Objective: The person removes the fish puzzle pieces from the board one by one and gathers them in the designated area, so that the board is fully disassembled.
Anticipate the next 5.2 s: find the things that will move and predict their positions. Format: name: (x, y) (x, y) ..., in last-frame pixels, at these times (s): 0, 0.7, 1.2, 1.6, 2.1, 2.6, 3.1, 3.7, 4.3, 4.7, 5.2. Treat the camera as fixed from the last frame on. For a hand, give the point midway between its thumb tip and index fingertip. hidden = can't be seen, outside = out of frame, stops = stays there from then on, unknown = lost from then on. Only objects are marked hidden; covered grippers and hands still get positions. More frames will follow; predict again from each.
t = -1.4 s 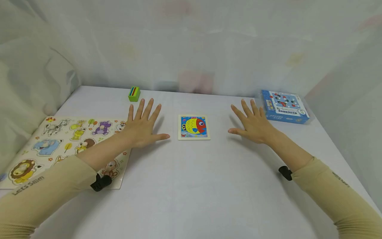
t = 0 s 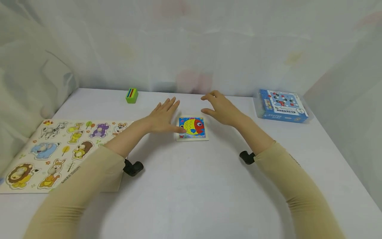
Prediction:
blue and yellow corner puzzle piece: (183, 121) (183, 121) (183, 121) (183, 121) (183, 121) (183, 121) (183, 120) (183, 120) (183, 119) (184, 118) (186, 113)
left hand: (178, 115) (176, 122) (176, 123) (176, 124) (177, 124) (177, 124) (177, 124) (177, 124) (177, 124) (177, 124) (179, 122)
right hand: (198, 106) (181, 113) (178, 119) (178, 121) (178, 121) (177, 122) (177, 121) (177, 120) (178, 117) (178, 115) (181, 108)

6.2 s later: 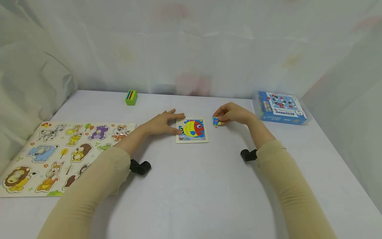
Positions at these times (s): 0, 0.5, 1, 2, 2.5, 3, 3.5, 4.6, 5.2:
right hand: (212, 118) (215, 122) (215, 124) (213, 120) (197, 118) (186, 119) (184, 123) stops

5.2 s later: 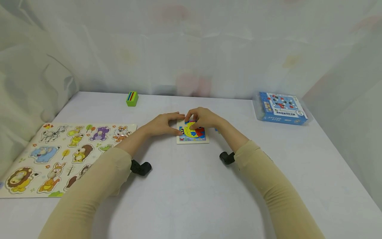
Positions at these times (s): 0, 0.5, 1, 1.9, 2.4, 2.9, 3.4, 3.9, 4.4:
yellow, blue and red edge puzzle piece: (190, 123) (191, 123) (190, 122) (190, 122) (191, 122) (193, 119) (209, 119) (222, 124) (228, 127)
right hand: (184, 125) (183, 125) (185, 123) (186, 120) (186, 120) (190, 115) (206, 115) (219, 120) (225, 124)

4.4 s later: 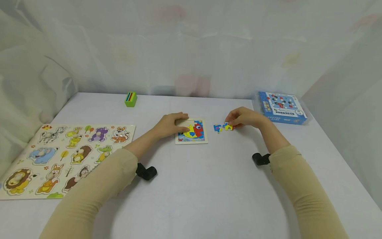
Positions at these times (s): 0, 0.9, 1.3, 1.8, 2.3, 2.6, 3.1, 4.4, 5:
right hand: (224, 124) (223, 124) (224, 124) (225, 125) (222, 121) (214, 119) (196, 119) (193, 127) (192, 127)

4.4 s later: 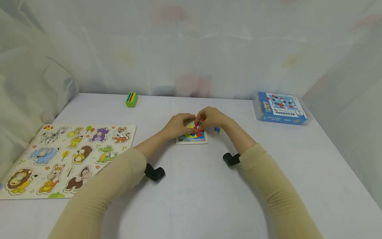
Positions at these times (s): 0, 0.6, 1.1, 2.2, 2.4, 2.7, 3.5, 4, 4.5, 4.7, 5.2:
blue and red corner puzzle piece: (199, 124) (199, 124) (198, 123) (199, 122) (202, 121) (213, 121) (235, 123) (241, 127) stops
right hand: (193, 127) (193, 127) (193, 125) (195, 119) (198, 119) (207, 117) (231, 120) (236, 125) stops

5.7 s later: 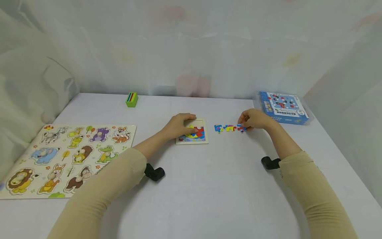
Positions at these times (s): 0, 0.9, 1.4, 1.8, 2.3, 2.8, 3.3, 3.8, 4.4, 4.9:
right hand: (236, 125) (230, 119) (213, 117) (196, 120) (185, 122) (182, 127) (182, 131) stops

